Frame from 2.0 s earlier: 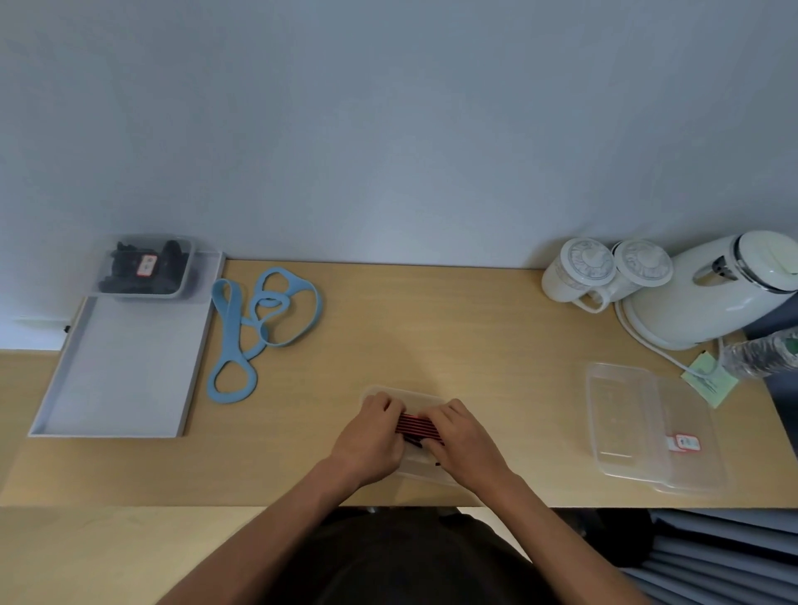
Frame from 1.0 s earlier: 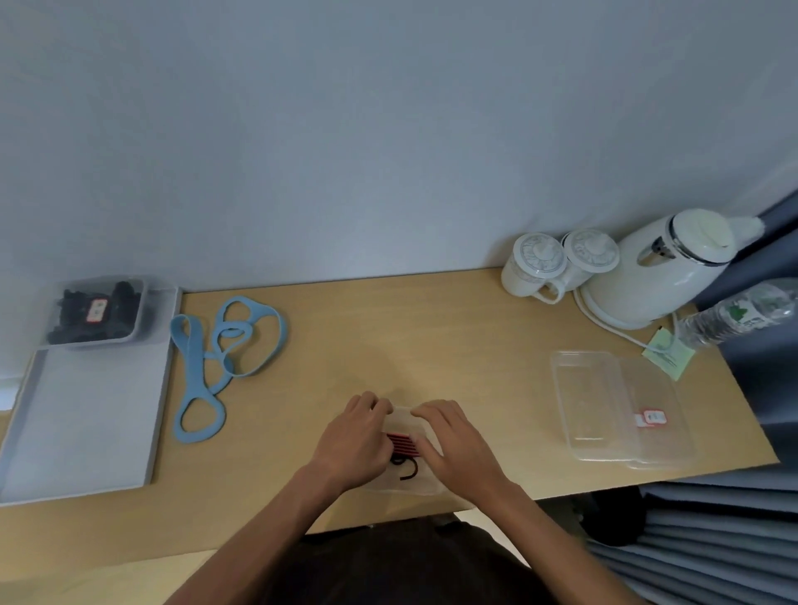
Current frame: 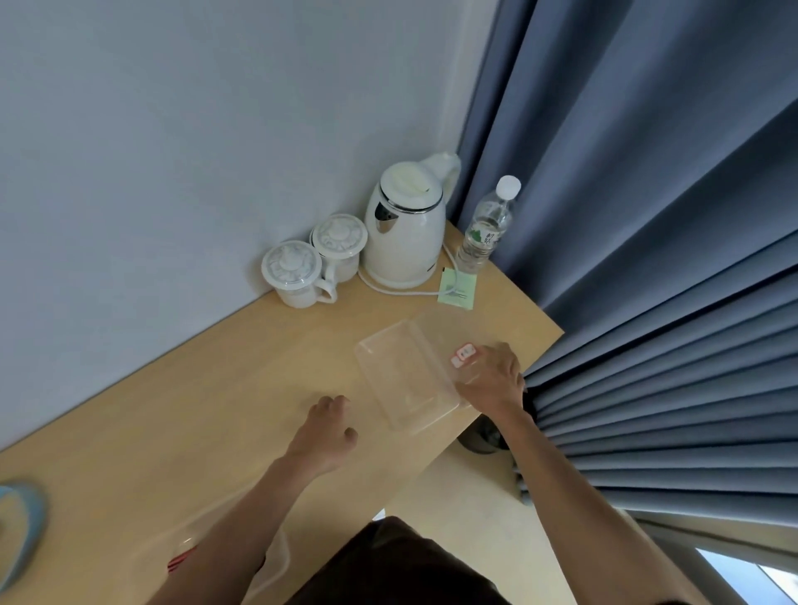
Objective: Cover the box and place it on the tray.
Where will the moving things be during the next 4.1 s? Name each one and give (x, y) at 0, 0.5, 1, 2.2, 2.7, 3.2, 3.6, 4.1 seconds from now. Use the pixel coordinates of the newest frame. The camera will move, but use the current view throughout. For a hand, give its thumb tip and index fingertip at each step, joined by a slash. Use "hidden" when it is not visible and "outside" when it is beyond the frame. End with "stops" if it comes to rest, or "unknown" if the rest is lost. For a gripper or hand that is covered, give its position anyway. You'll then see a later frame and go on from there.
transparent lid with red-edged label: (461, 349) (457, 349) (449, 355) (411, 371) (439, 362) (368, 359) (232, 443) (185, 576)
transparent plastic box: (407, 375) (401, 378) (391, 386) (303, 404) stops
left hand: (347, 426)/(346, 404) (353, 417)/(353, 398) (353, 418)/(352, 400) (366, 411)/(365, 377) (375, 405)/(378, 367) (328, 389)/(327, 330) (203, 476)/(206, 390) outside/(160, 520)
right hand: (449, 381)/(478, 345) (449, 386)/(478, 345) (430, 395)/(460, 351) (429, 397)/(446, 375) (416, 398)/(461, 355) (377, 408)/(397, 335) (281, 483)/(240, 399) (251, 585)/(193, 515)

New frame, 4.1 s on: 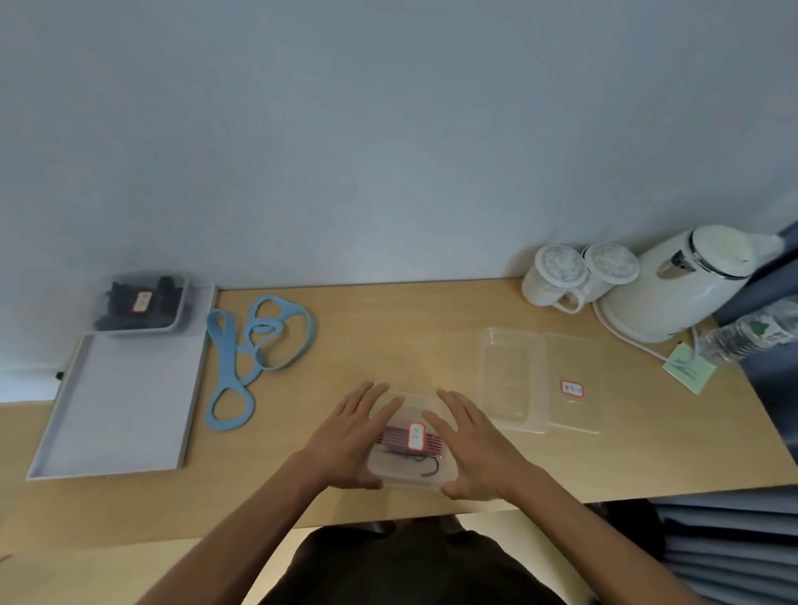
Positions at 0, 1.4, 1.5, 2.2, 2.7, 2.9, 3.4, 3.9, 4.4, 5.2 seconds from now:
red striped strap with black hooks: (409, 442) (409, 442) (409, 442) (409, 442) (409, 442) (409, 442) (409, 442) (377, 420) (223, 375) (109, 288)
transparent plastic box: (407, 449) (407, 449) (407, 449) (407, 449) (407, 449) (407, 449) (404, 428) (379, 423) (233, 377) (120, 295)
transparent lid with red-edged label: (411, 437) (411, 424) (411, 425) (404, 424) (404, 424) (404, 423) (406, 421) (380, 415) (232, 370) (114, 284)
left hand: (388, 474)/(403, 389) (387, 463)/(397, 379) (387, 464)/(397, 378) (392, 415)/(378, 377) (393, 415)/(378, 375) (381, 405)/(368, 365) (379, 407)/(363, 366) (352, 407)/(328, 396) (193, 368)/(163, 366) (78, 299)/(40, 295)
right hand: (439, 480)/(422, 401) (438, 466)/(420, 386) (438, 468)/(419, 385) (414, 413)/(427, 383) (413, 415)/(426, 380) (421, 410)/(436, 374) (420, 414)/(443, 376) (406, 409)/(427, 370) (249, 371)/(272, 324) (142, 296)/(151, 252)

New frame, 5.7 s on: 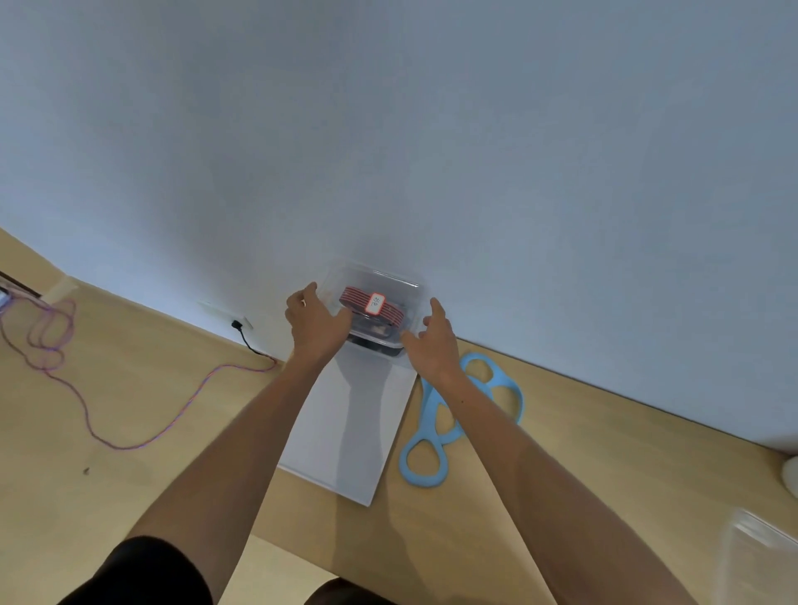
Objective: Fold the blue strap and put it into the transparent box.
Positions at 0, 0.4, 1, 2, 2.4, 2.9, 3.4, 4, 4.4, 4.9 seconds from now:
transparent plastic box: (758, 561) (758, 561) (752, 575) (587, 583) (570, 589) stops
blue rubber strap with loop handles: (449, 414) (449, 414) (449, 414) (449, 414) (449, 414) (460, 405) (501, 412) (577, 445) (657, 455) (704, 451)
left hand: (342, 309)/(312, 286) (458, 369)/(456, 354) (699, 552)/(688, 536) (575, 525)/(583, 515) (527, 489)/(530, 484) (449, 476)/(444, 441) (509, 441)/(507, 419) (652, 457)/(649, 435) (677, 437)/(677, 452) (732, 434)/(737, 425)
right hand: (404, 329)/(435, 297) (493, 385)/(506, 360) outside (649, 548)/(629, 543) (621, 536)/(616, 523) (516, 469)/(498, 428) (580, 444)/(578, 429) (693, 475)/(686, 458) (712, 484)/(704, 468) (735, 454)/(763, 396)

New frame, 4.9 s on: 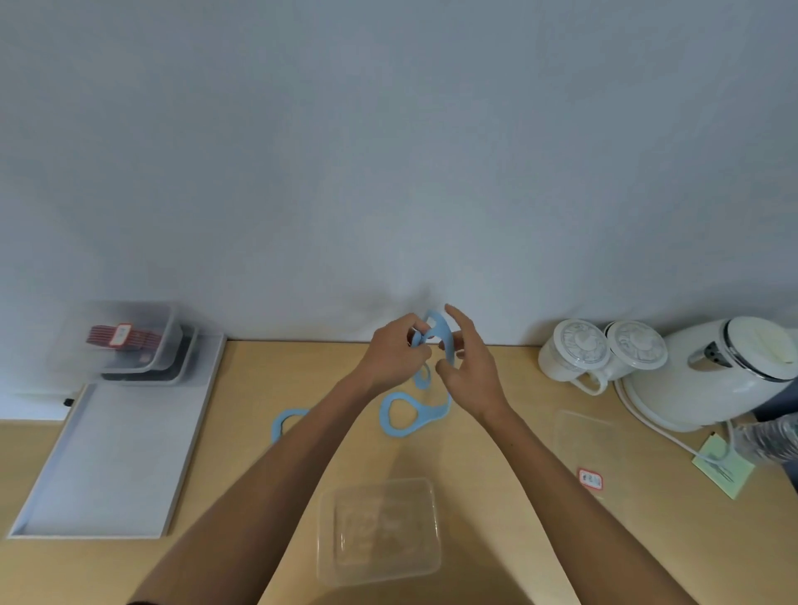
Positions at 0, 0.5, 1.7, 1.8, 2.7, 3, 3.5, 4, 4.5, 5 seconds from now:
blue rubber strap with loop handles: (426, 368) (435, 363) (440, 365) (441, 354) (416, 332) (394, 367) (368, 398) (372, 393) (374, 385) (379, 402)
left hand: (423, 347)/(430, 338) (427, 347)/(428, 346) (429, 334)/(437, 332) (430, 321)/(438, 323) (365, 288)/(370, 282) (323, 358)/(323, 356) (290, 419)/(289, 403) (308, 400)/(306, 370) (277, 367)/(287, 356) (312, 433)/(318, 384)
right hand: (440, 362)/(446, 308) (463, 342)/(447, 318) (451, 352)/(432, 359) (434, 368)/(424, 339) (448, 381)/(455, 378) (447, 380)/(448, 376) (442, 419)/(433, 377) (436, 403)/(436, 385) (443, 387)/(446, 370) (440, 413)/(449, 392)

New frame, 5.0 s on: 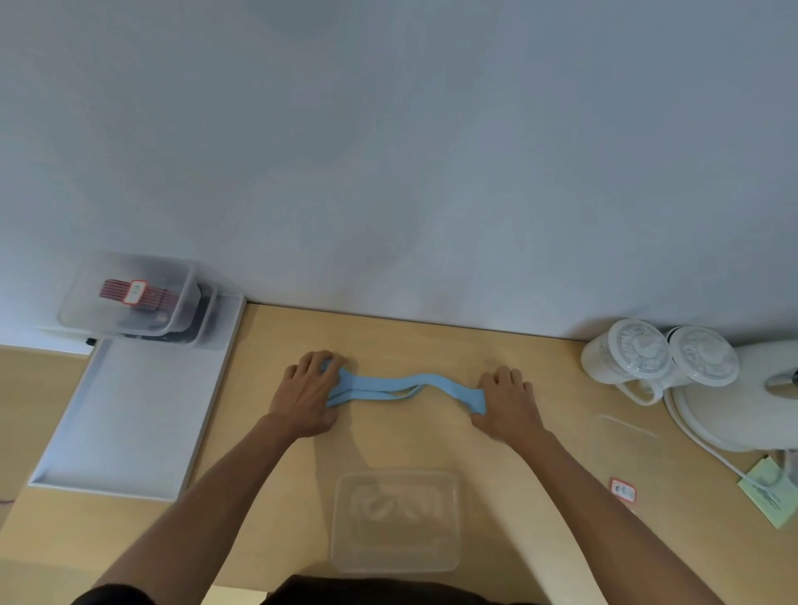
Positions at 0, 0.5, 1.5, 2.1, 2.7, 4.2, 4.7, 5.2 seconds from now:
blue rubber strap with loop handles: (405, 385) (415, 384) (410, 384) (409, 385) (409, 386) (487, 390) (490, 397) (491, 398)
left hand: (333, 411)/(341, 361) (331, 387)/(330, 357) (305, 386)/(310, 352) (296, 374)/(304, 354) (302, 369)/(299, 360) (436, 391)/(448, 374) (445, 402)/(470, 383) (449, 406)/(465, 389)
right hand: (469, 405)/(481, 383) (494, 409)/(493, 382) (483, 408)/(489, 374) (503, 407)/(498, 376) (484, 409)/(498, 368) (524, 399)/(521, 374) (528, 404)/(530, 388) (518, 394)/(522, 381)

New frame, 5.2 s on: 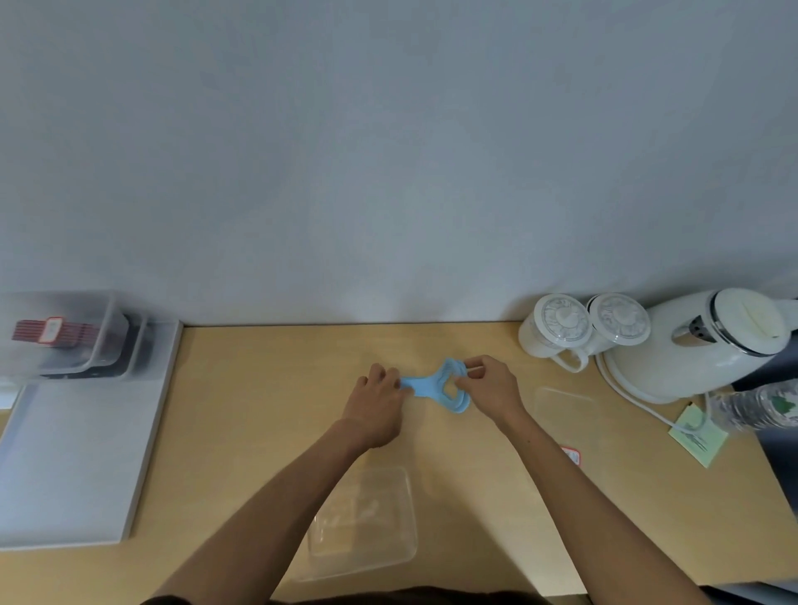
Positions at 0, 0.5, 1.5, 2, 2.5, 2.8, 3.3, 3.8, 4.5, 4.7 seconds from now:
transparent lid with red-edged label: (570, 449) (570, 449) (570, 449) (570, 449) (570, 449) (570, 449) (570, 449) (568, 447) (463, 427) (404, 464)
blue rubber strap with loop handles: (434, 387) (388, 386) (386, 386) (353, 444) (346, 519) (352, 511) (367, 488) (374, 485) stops
left hand: (393, 400)/(410, 382) (395, 368)/(386, 367) (368, 379)/(366, 370) (332, 436)/(335, 431) (323, 510)/(318, 501) (330, 499)/(327, 491) (345, 478)/(348, 466) (347, 475)/(349, 462) (354, 477)/(352, 466) (354, 479)/(341, 485)
right hand: (458, 379)/(461, 367) (395, 384)/(392, 363) (406, 383)/(413, 377) (371, 438)/(382, 434) (363, 509)/(374, 511) (368, 500)/(379, 497) (384, 478)/(392, 469) (517, 448)/(547, 427) (446, 481)/(477, 419) (418, 530)/(411, 446)

